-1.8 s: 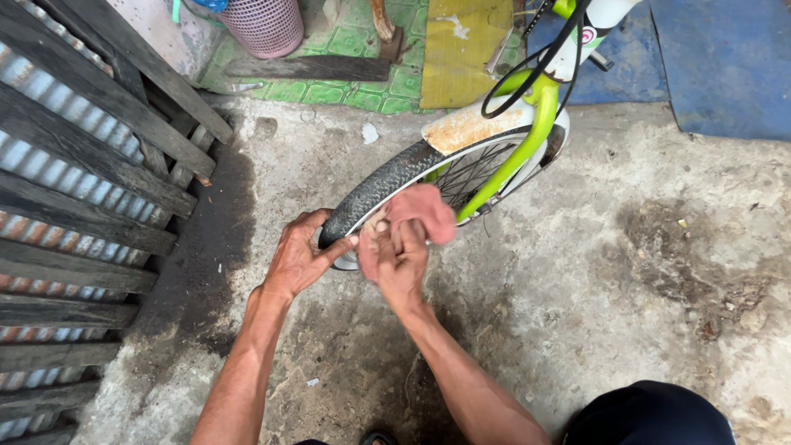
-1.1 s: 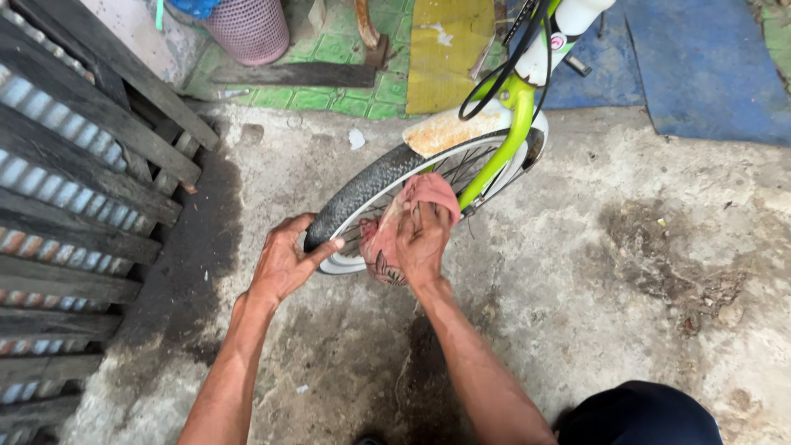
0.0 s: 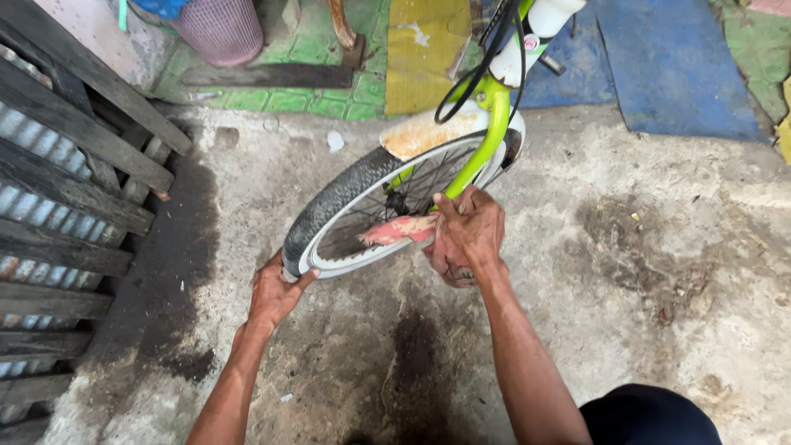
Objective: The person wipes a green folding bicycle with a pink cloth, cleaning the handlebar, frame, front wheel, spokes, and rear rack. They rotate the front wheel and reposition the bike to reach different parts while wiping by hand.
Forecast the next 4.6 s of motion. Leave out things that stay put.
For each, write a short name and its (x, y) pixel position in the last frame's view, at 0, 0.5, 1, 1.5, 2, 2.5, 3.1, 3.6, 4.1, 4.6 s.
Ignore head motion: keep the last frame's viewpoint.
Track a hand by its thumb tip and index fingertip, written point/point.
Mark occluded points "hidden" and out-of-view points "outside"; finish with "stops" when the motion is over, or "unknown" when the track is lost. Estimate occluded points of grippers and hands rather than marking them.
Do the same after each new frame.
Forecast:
pink cloth: (439, 241) (437, 238) (342, 268) (338, 271) (364, 304) (350, 297) (321, 318) (356, 283) (375, 278) (377, 281)
left hand: (319, 275)/(305, 253) (336, 256)/(314, 242) stops
right hand: (438, 198)/(459, 210) (448, 194)/(466, 206) (330, 248)/(335, 226) (308, 250)/(304, 236) (392, 252)/(396, 239) (346, 262)/(344, 247) (332, 267)/(321, 247) (359, 241)/(369, 218) (397, 229)/(403, 213) (415, 229)/(401, 221)

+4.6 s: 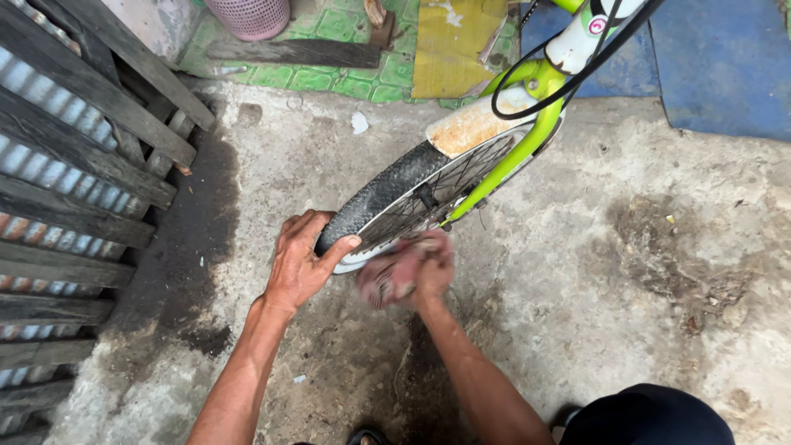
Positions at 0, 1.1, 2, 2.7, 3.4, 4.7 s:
pink cloth: (402, 269) (406, 280) (528, 225) (440, 261) (335, 222) (488, 190)
green and white folding bicycle: (524, 116) (524, 118) (526, 111) (545, 116) (555, 130) (564, 128)
left hand: (358, 243)/(340, 226) (356, 240)/(342, 222) (387, 283)/(374, 260) (422, 325)/(419, 290) (306, 185)/(320, 179) (513, 167)/(510, 158)
right hand: (444, 218)/(430, 209) (417, 237)/(439, 209) (561, 200)/(544, 182) (397, 176)/(379, 171) (710, 178)/(685, 157) (732, 0)/outside

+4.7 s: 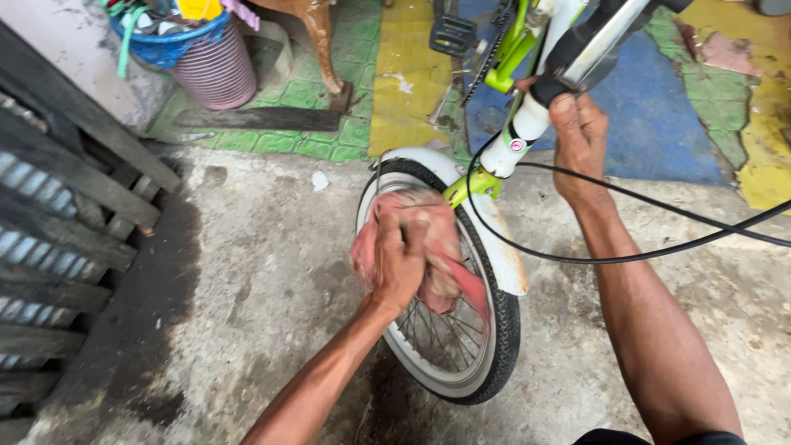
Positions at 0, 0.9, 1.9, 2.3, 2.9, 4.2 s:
pink cloth: (414, 247) (404, 231) (388, 267) (385, 271) (360, 224) (415, 389)
left hand: (432, 227)/(432, 218) (454, 203)/(451, 174) (411, 280)/(400, 248) (404, 276)/(404, 256) (366, 167)/(366, 169) (434, 355)/(444, 317)
right hand: (564, 99)/(531, 89) (565, 105)/(543, 71) (564, 106)/(543, 80) (564, 107)/(536, 90) (566, 104)/(538, 84) (563, 103)/(536, 95)

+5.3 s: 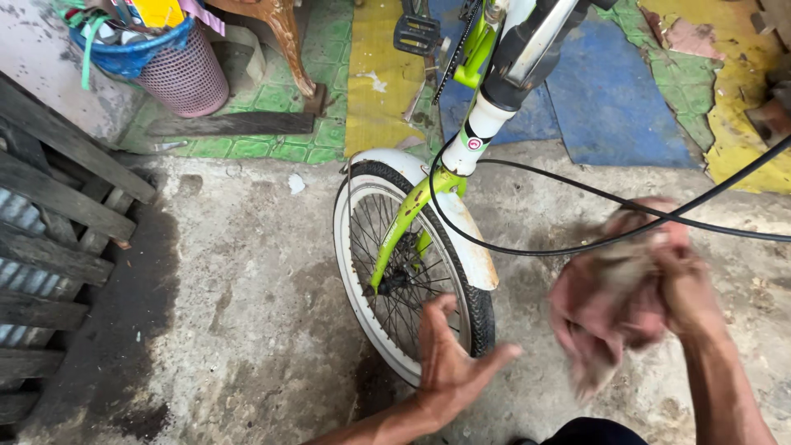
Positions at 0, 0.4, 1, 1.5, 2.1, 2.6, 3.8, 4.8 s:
pink cloth: (612, 294) (525, 236) (492, 236) (429, 245) (404, 288) (468, 193) (390, 272) (313, 281)
green and white folding bicycle: (439, 188) (438, 187) (408, 166) (396, 163) (394, 164) (394, 159) (396, 163) (398, 165)
left hand: (521, 348)/(457, 294) (500, 335)/(454, 287) (321, 273)/(325, 237) (282, 234)/(284, 201) (282, 232)/(286, 202) (287, 233)/(288, 204) stops
right hand: (652, 247)/(645, 242) (535, 221)/(530, 198) (487, 192)/(483, 180) (431, 210)/(436, 185) (405, 254)/(398, 236) (425, 155)/(426, 129) (366, 257)/(362, 236) (345, 233)/(366, 208)

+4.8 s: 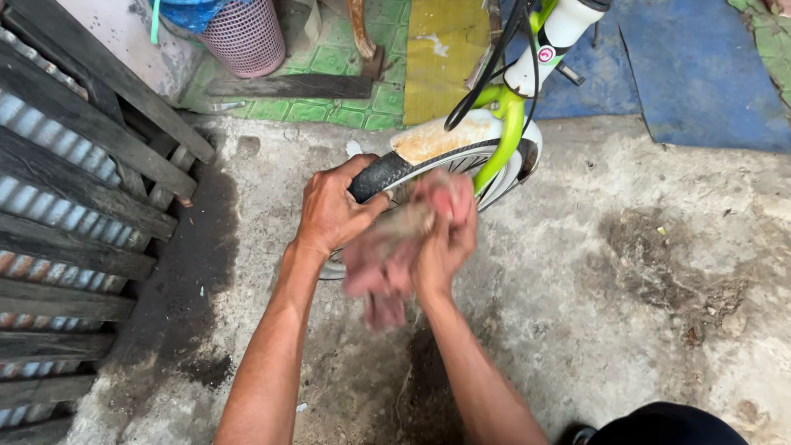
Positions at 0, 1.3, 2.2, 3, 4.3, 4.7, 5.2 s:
pink cloth: (405, 245) (498, 225) (497, 224) (462, 267) (382, 306) (383, 316) (347, 324)
green and white folding bicycle: (492, 129) (495, 124) (505, 137) (504, 132) (508, 128) (503, 132) (500, 134)
left hand: (383, 196)/(379, 165) (333, 236)/(300, 191) (354, 227)/(341, 205) stops
right hand: (442, 197)/(464, 172) (489, 194)/(502, 180) (496, 192)/(494, 180) (447, 224)/(453, 205) (328, 265)/(326, 266) (341, 270)/(332, 264) (313, 261)/(309, 257)

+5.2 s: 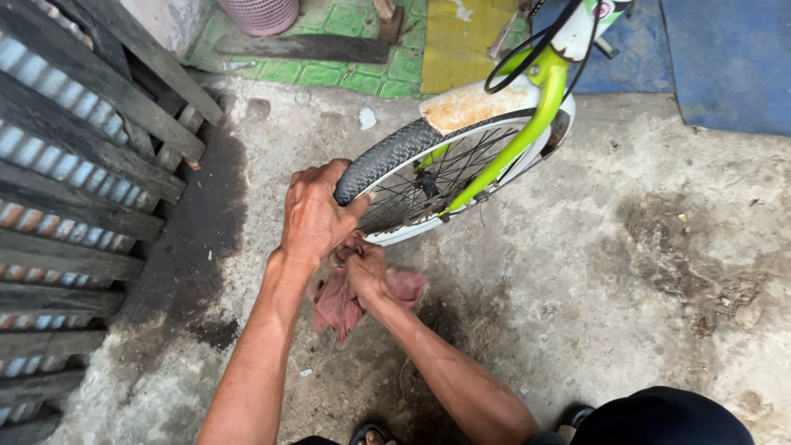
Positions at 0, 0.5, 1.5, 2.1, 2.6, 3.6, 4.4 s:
pink cloth: (358, 292) (352, 279) (402, 266) (443, 238) (463, 236) (484, 228) (460, 251)
left hand: (366, 199)/(351, 171) (366, 197)/(352, 179) (367, 195)/(352, 174) (370, 194)/(351, 171) (369, 195)/(353, 174) (361, 227)/(345, 198) (361, 232)/(348, 200)
right hand: (325, 226)/(323, 222) (346, 216)/(331, 205) (416, 219)/(422, 204) (467, 207)/(467, 192) (486, 195)/(480, 190) (500, 174)/(501, 175) (414, 222)/(417, 212)

